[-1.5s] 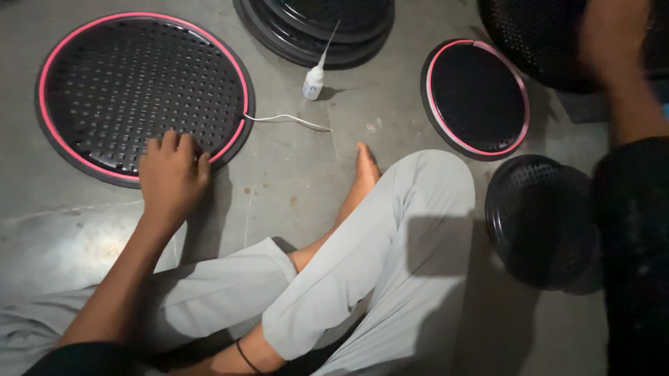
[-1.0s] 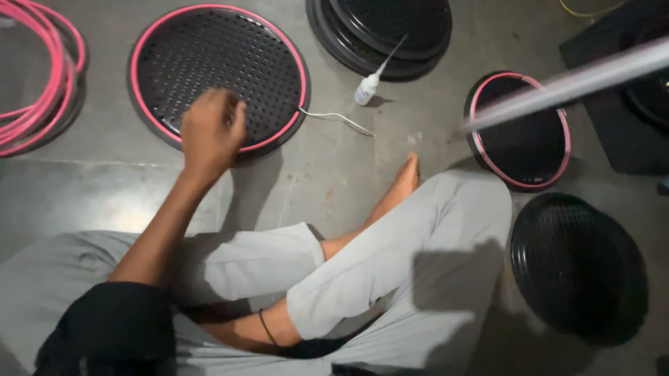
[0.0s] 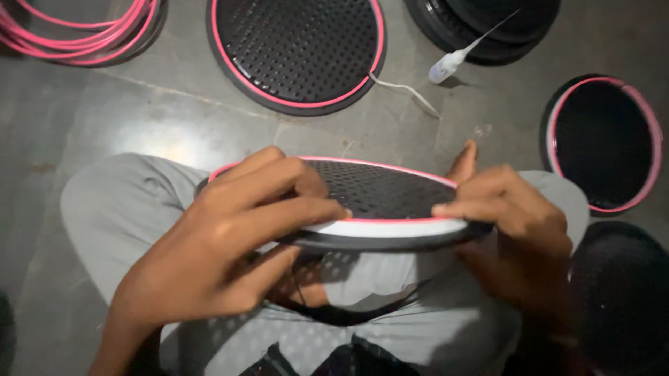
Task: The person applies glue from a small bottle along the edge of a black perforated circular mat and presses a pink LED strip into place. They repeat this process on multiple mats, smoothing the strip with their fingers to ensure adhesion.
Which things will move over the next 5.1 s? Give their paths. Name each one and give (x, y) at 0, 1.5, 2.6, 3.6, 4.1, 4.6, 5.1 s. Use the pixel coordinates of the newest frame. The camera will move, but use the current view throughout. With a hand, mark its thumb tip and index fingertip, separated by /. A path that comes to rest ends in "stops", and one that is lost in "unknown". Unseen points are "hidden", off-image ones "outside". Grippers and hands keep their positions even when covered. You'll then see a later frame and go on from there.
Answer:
black perforated round mat with pink LED strip: (345, 201) (335, 186) (332, 221) (326, 225) (326, 223) (331, 220) (344, 210)
small white glue bottle with long nozzle: (446, 67) (429, 60) (514, 245) (566, 205) (566, 205) (583, 220) (586, 224)
left hand: (291, 255)/(332, 211) (297, 257)/(331, 212) (314, 277)/(345, 247) (324, 280)/(344, 253) (324, 279)/(345, 253) (321, 283)/(344, 254) (316, 273)/(347, 247)
right hand: (439, 240)/(447, 203) (434, 73)/(441, 43) (511, 231)/(517, 202) (578, 182)/(581, 177) (584, 187)/(589, 181) (593, 192)/(603, 184) (593, 199)/(607, 190)

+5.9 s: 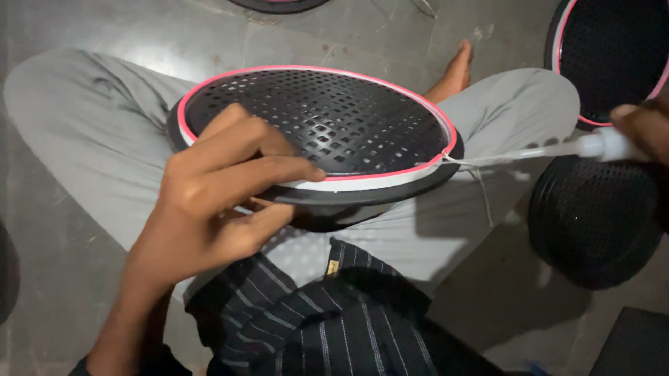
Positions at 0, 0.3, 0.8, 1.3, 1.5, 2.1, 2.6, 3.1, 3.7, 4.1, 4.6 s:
black perforated round mat with pink LED strip: (317, 129) (323, 129) (326, 129) (320, 129) (314, 134) (314, 145) (318, 143) (313, 120) (321, 119) (322, 118) (335, 141)
small white glue bottle with long nozzle: (614, 145) outside (530, 210) (511, 210) (511, 210) (511, 210) (511, 210) hidden hidden hidden hidden
left hand: (278, 206)/(305, 169) (276, 204)/(302, 161) (273, 204)/(300, 163) (276, 203)/(304, 170) (272, 210)/(301, 175) (276, 220)/(305, 185) (283, 217)/(308, 184) (280, 189)/(302, 155) (299, 152)/(305, 133) (304, 149)/(306, 125) (307, 147)/(314, 129)
right hand: (617, 129)/(650, 113) (651, 170)/outside (535, 207)/(538, 205) (518, 246)/(531, 246) (400, 215)/(434, 180) (383, 198)/(382, 182) (403, 191)/(393, 177) (401, 194)/(393, 171) (394, 199)/(403, 163) (394, 220)/(404, 168) (446, 230)/(431, 210)

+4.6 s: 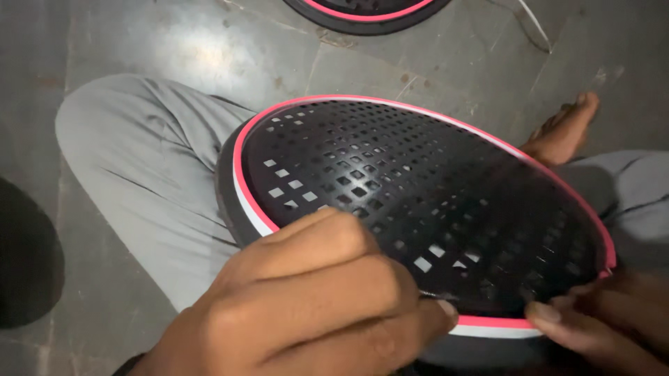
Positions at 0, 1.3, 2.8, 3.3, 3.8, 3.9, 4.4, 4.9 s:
black perforated round mat with pink LED strip: (420, 214) (450, 214) (468, 207) (445, 209) (519, 208) (509, 210) (507, 223) (498, 213)
left hand: (423, 351)/(439, 313) (475, 360)/(560, 319) (407, 312)/(490, 265) (397, 334)/(463, 285) (400, 275)/(448, 249) (388, 277)/(436, 251) (371, 275)/(400, 252) (354, 269)/(366, 242)
right hand: (549, 333)/(535, 308) (520, 290)/(544, 274) (509, 285)/(552, 270) (516, 290)/(550, 280) (554, 283)/(570, 267) (557, 297)/(568, 263) (569, 332)/(524, 271) (542, 293)/(494, 272)

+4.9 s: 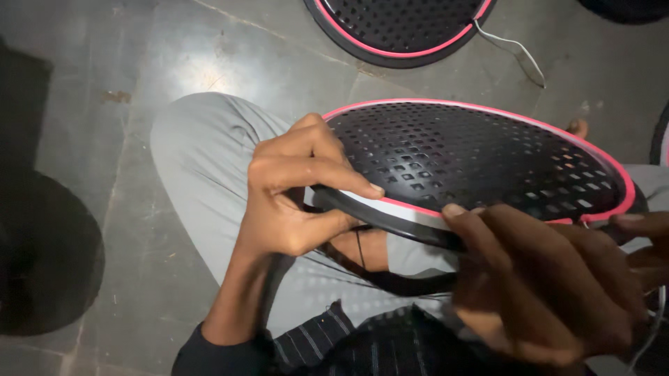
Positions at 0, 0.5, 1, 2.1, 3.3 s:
left hand: (358, 216)/(369, 188) (349, 212)/(362, 185) (348, 211)/(359, 185) (355, 211)/(356, 186) (374, 207)/(397, 176)
right hand: (496, 227)/(461, 209) (473, 269)/(457, 203) (467, 238)/(452, 209) (464, 243)/(447, 211) (479, 202)/(471, 200)

